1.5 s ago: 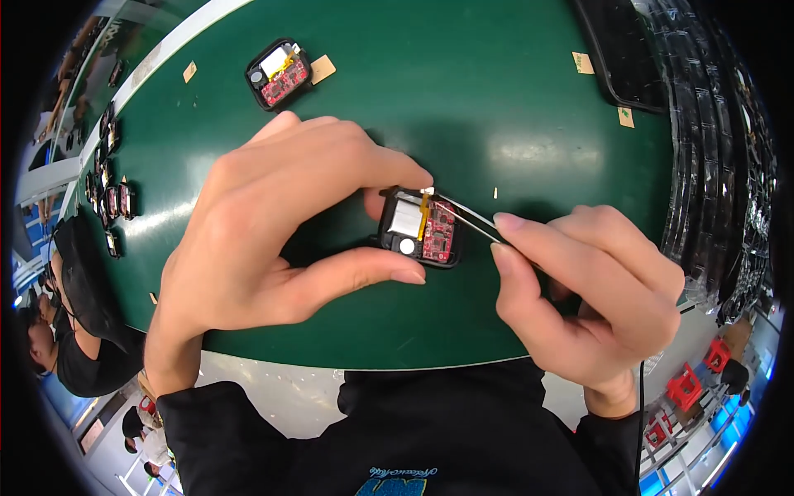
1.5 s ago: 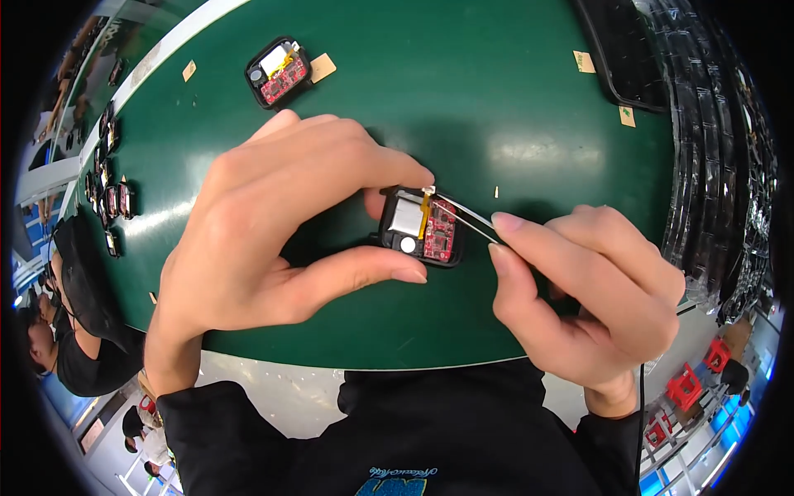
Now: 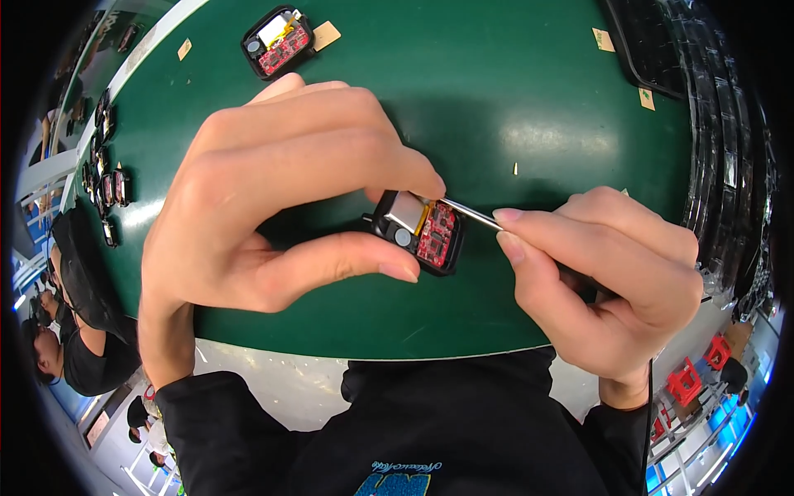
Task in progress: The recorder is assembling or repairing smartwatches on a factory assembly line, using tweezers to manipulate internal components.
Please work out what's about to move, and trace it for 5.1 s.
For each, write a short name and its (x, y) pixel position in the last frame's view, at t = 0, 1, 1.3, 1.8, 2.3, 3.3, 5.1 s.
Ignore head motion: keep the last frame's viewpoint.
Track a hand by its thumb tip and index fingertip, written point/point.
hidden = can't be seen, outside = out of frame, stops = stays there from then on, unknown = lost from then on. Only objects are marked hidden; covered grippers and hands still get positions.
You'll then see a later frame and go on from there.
metal tweezers: (480, 218) (557, 239) (533, 247) (557, 256) (553, 239) (469, 197) (457, 221)
open smartwatch with red circuit board: (278, 42) (278, 42) (278, 42) (278, 42) (281, 63) (413, 214) (394, 236)
right hand: (525, 240)/(513, 215) (549, 247)/(545, 226) (528, 252)/(517, 232) (547, 261)/(551, 239) (547, 238)/(553, 216) (519, 216)/(504, 193) (510, 235)/(491, 209)

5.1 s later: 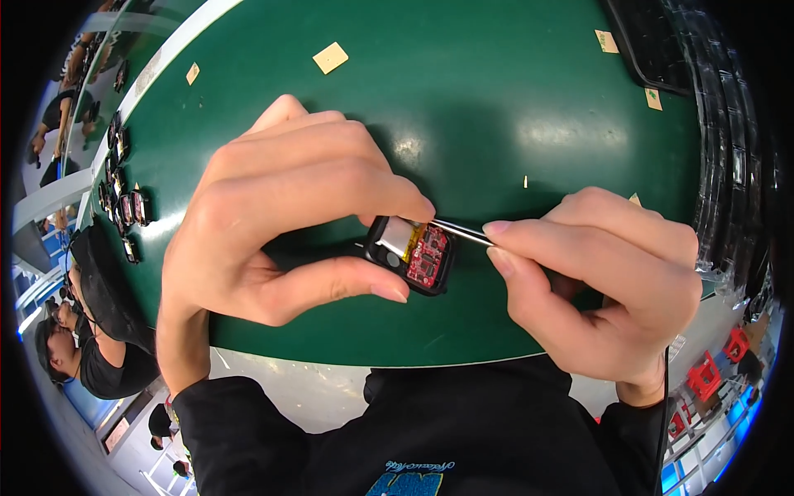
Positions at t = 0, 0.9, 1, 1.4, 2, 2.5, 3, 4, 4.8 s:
metal tweezers: (471, 234) (536, 268) (552, 269) (555, 251) (561, 252) (567, 238) (571, 249) (505, 222) (499, 214)
open smartwatch with red circuit board: (412, 252) (389, 228) (395, 194) hidden hidden hidden hidden hidden hidden
open smartwatch with red circuit board: hidden hidden hidden hidden hidden outside (375, 76) (448, 237) (444, 229)
left hand: (396, 320)/(399, 206) (377, 252)/(387, 174) (395, 233)/(396, 129) unknown
right hand: (524, 246)/(503, 224) (551, 283)/(561, 262) (546, 276)/(551, 258) (552, 267)/(549, 244) (560, 255)/(564, 240) (572, 240)/(575, 224) (569, 253)/(575, 229) (545, 238)/(537, 220) (535, 237)/(533, 211)

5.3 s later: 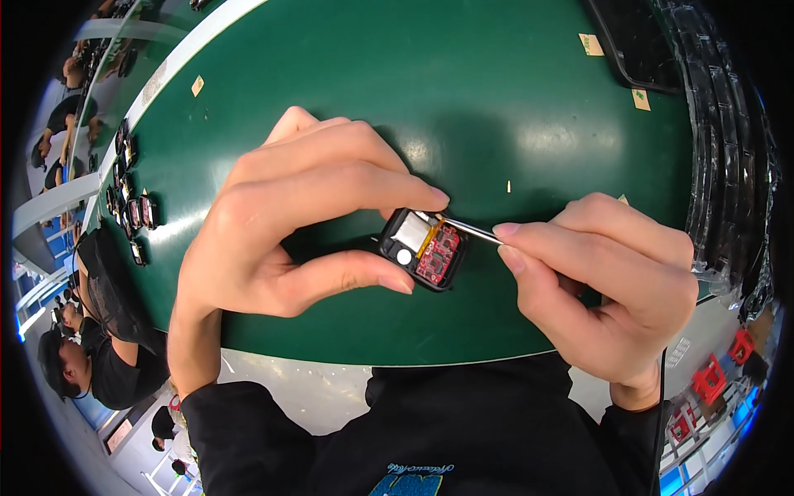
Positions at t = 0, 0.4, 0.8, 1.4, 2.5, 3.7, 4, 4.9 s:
metal tweezers: (480, 232) (475, 236) (478, 239) (492, 221) (545, 230) (541, 223) (525, 218) (496, 212)
open smartwatch with red circuit board: (423, 248) (420, 252) (421, 250) (418, 222) hidden hidden hidden hidden
open smartwatch with red circuit board: (165, 40) (165, 40) (165, 40) (165, 40) (165, 40) (417, 143) (434, 186) (432, 226)
left hand: (405, 313)/(413, 196) (404, 312)/(410, 205) (402, 309)/(414, 202) (401, 287)/(412, 186) unknown
right hand: (525, 244)/(511, 223) (522, 245)/(503, 226) (525, 250)/(507, 233) (523, 249)/(526, 237) (540, 232)/(539, 209) (546, 231)/(550, 201) (546, 234)/(550, 207) (538, 230)/(529, 205)

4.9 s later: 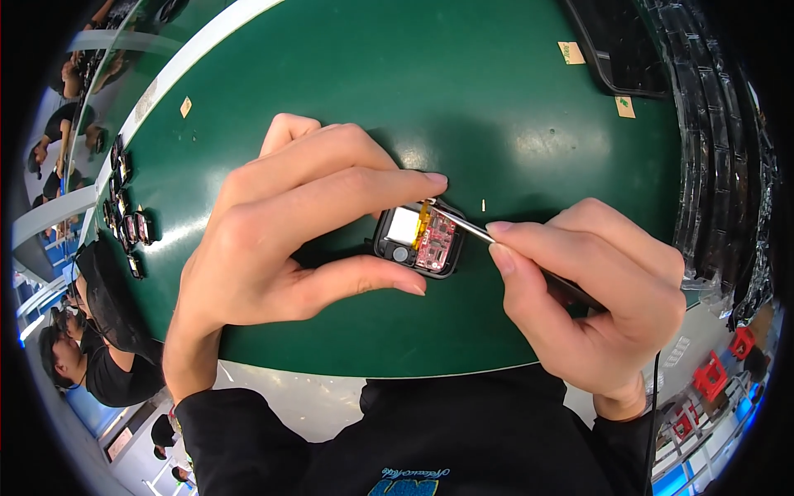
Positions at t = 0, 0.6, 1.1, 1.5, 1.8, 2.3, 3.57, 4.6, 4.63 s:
metal tweezers: (474, 229) (473, 226) (466, 232) (464, 240) (467, 242) (462, 248) (457, 243) (479, 261) (483, 252)
open smartwatch with red circuit board: (419, 238) (420, 236) (413, 243) (409, 251) (406, 253) (404, 262) (403, 251) (393, 124) (497, 106)
left hand: (399, 310)/(413, 182) (404, 305)/(406, 187) (396, 319)/(401, 192) (386, 328)/(399, 198) (385, 330)/(402, 201) (385, 333)/(397, 218) (392, 319)/(391, 206) (403, 196)/(399, 59) (454, 184)/(461, 25)
right hand: (517, 245)/(506, 223) (515, 253)/(511, 228) (512, 257)/(503, 232) (513, 257)/(501, 235) (516, 259)/(504, 241) (508, 263)/(493, 246) (502, 264)/(487, 243) (496, 275)/(504, 264) (494, 271)/(501, 260)

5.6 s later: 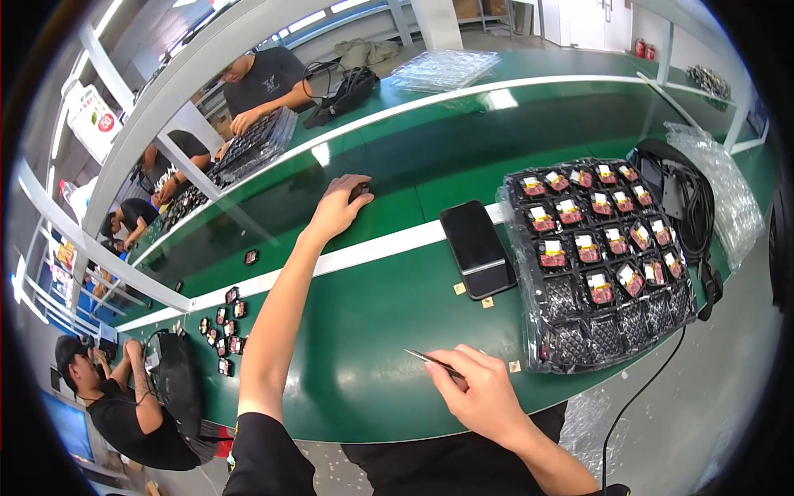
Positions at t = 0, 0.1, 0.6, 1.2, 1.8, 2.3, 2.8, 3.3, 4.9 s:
metal tweezers: (434, 362) (435, 360) (450, 357) (454, 360) (430, 362) (432, 357) (426, 358) (425, 363) (447, 370)
open smartwatch with red circuit board: (360, 191) (356, 192) (377, 320) (387, 331) (395, 358) (395, 354) (390, 356) (389, 359) (552, 289)
left hand: (371, 196)/(366, 177) (369, 196)/(365, 178) (397, 353)/(393, 293) (399, 353)/(397, 318) (397, 387)/(402, 350) (398, 389)/(398, 345) (389, 389)/(394, 347) (388, 391)/(395, 352) (517, 299)/(552, 260)
right hand: (432, 368)/(432, 358) (431, 366)/(430, 355) (451, 368)/(449, 353) (456, 369)/(452, 353) (441, 369)/(433, 355) (447, 367)/(433, 349) (444, 368)/(429, 352) (444, 370)/(430, 356) (439, 372)/(435, 358)

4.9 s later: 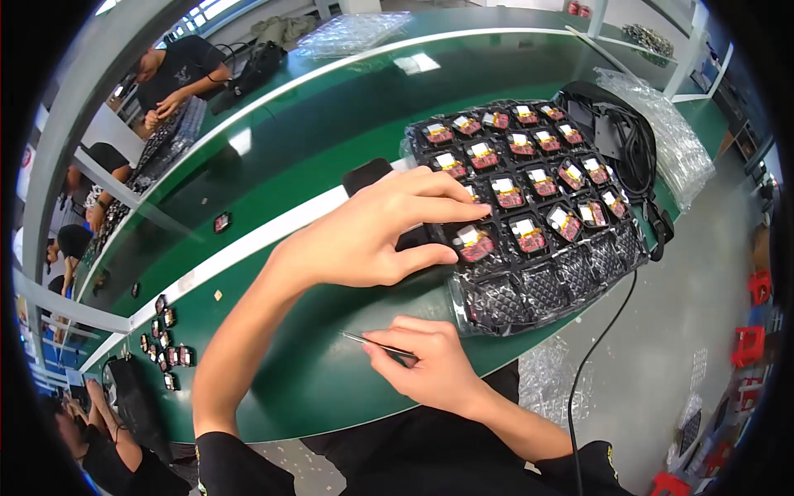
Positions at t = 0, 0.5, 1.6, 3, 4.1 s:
metal tweezers: (378, 346) (383, 349) (381, 337) (353, 344) (352, 351)
open smartwatch with red circuit board: (222, 223) (231, 216) (312, 334) (337, 356) (333, 364)
left hand: (441, 260)/(476, 212) (239, 224)/(230, 209) (327, 362)/(315, 315) (336, 391)/(322, 336) (324, 398)/(321, 342)
right hand: (370, 349)/(363, 335) (375, 352)/(370, 339) (387, 342)/(378, 325) (379, 352)/(358, 335) (377, 355)/(361, 344)

